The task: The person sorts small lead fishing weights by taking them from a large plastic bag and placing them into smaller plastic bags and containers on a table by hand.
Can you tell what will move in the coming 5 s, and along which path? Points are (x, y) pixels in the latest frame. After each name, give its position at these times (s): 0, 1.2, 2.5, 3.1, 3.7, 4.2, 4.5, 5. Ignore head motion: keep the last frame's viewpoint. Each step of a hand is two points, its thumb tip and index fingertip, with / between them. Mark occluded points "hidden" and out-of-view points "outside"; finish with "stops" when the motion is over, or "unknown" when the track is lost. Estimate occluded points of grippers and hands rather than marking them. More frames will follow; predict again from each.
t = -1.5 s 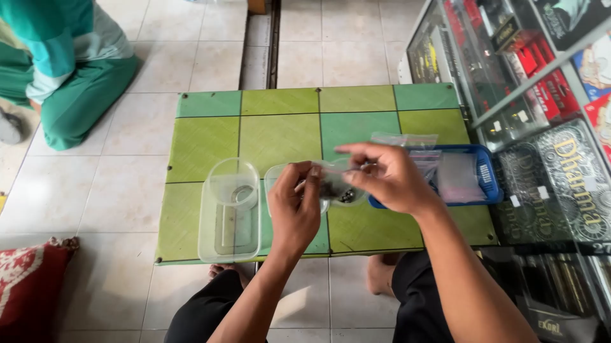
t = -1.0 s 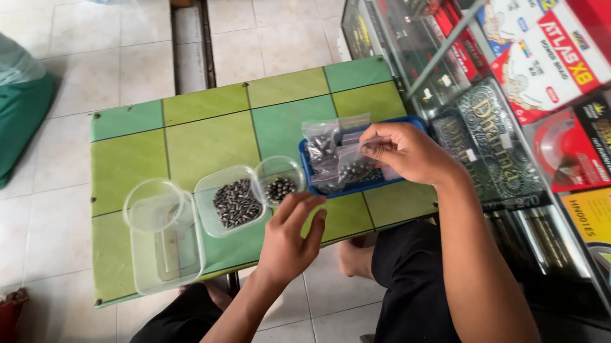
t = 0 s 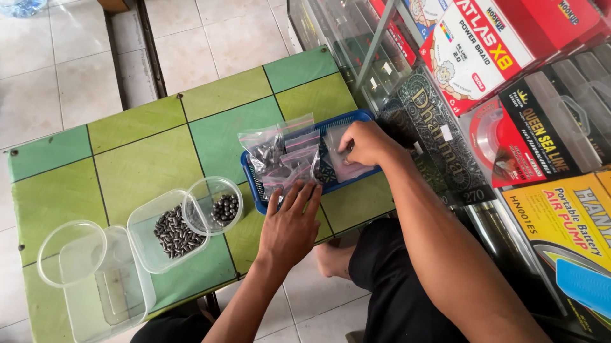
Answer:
small clear zip bag: (344, 152) (194, 222) (154, 255) (148, 251) (150, 234) (150, 231) (148, 230) (157, 224)
left hand: (314, 223)/(319, 188) (176, 226)/(179, 211) (171, 297)/(126, 223) (169, 266)/(121, 218) (159, 251)/(146, 223) (156, 244)/(163, 226) (151, 243)/(159, 229) (175, 240)/(165, 211)
right hand: (346, 160)/(340, 150) (193, 206)/(182, 200) (172, 232)/(161, 243) (144, 246)/(154, 250) (215, 197)/(213, 202) (227, 205)/(234, 208) (214, 210)/(225, 205) (241, 197)/(250, 196)

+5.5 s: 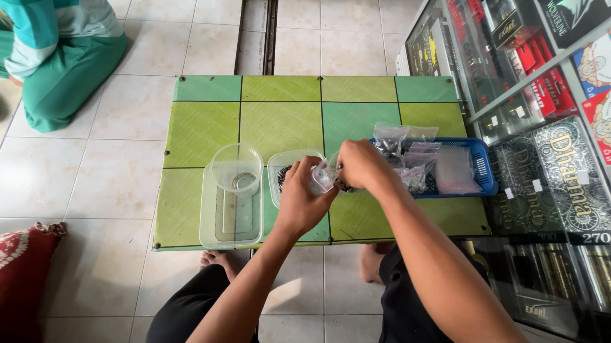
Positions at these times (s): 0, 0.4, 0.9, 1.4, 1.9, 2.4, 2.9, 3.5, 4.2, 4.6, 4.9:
left hand: (336, 187)/(323, 167) (330, 186)/(321, 167) (325, 181)/(319, 168) (326, 181)/(317, 169) (323, 182)/(317, 170) (326, 182)/(319, 170) stops
right hand: (340, 179)/(342, 182) (341, 170)/(337, 163) (327, 171)/(325, 170) (322, 170)/(319, 169) (319, 170)/(318, 169) (323, 168)/(321, 165) (322, 169)/(320, 167) (325, 167)/(321, 165) (328, 171)/(324, 165) (328, 170)/(324, 165) (326, 166)/(321, 167)

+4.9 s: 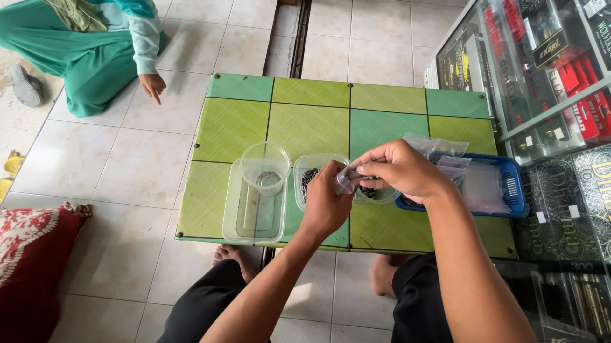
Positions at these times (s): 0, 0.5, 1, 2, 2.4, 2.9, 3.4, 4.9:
right hand: (356, 170)/(349, 170) (354, 170)/(350, 170) (363, 169)/(349, 165) (352, 173)/(348, 166) (358, 174)/(352, 166) (353, 180)/(348, 165) (350, 171)/(347, 164) (371, 196)/(369, 194)

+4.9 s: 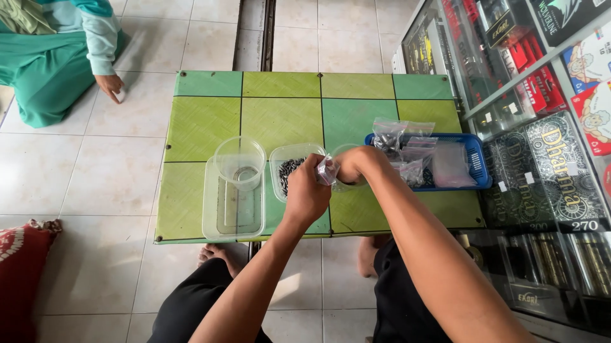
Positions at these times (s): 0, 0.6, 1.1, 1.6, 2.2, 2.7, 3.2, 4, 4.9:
right hand: (348, 183)/(347, 181) (342, 178)/(343, 179) (345, 167)/(344, 169) (349, 164)/(350, 164) (331, 164)/(330, 162) (328, 159)/(326, 161) (330, 160)/(324, 160) stops

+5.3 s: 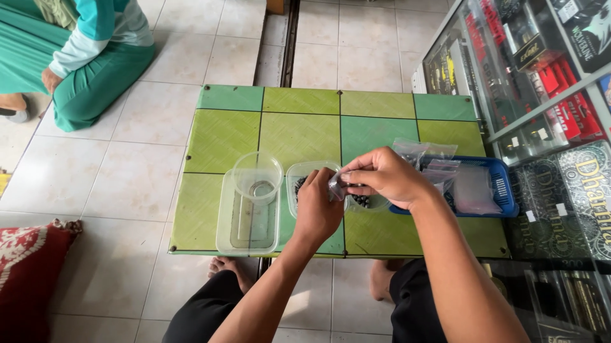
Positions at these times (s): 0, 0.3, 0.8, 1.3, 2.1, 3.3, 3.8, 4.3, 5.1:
right hand: (342, 178)/(338, 174) (345, 186)/(340, 178) (346, 184)/(341, 178) (350, 178)/(343, 176) (348, 187)/(344, 176) (347, 182)/(343, 175) (351, 179)/(345, 174) (351, 177)/(345, 174) (356, 197)/(353, 200)

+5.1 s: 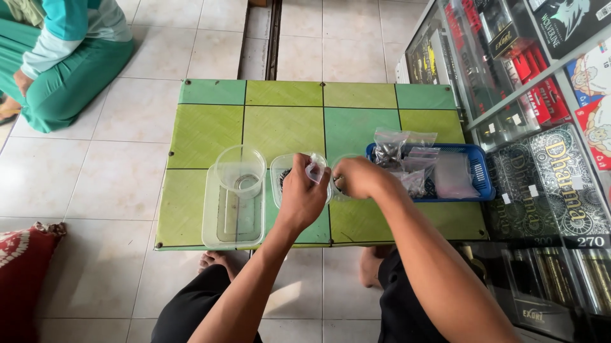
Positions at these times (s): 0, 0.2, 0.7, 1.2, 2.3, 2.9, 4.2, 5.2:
small clear zip bag: (316, 170) (319, 176) (325, 182) (326, 181) (322, 177) (319, 175) stops
right hand: (340, 186)/(337, 190) (343, 186)/(340, 190) (349, 195)/(348, 189) (342, 189)/(344, 187) (326, 166)/(329, 155) (326, 170)/(327, 155) (325, 173)/(320, 163) (339, 169)/(334, 158)

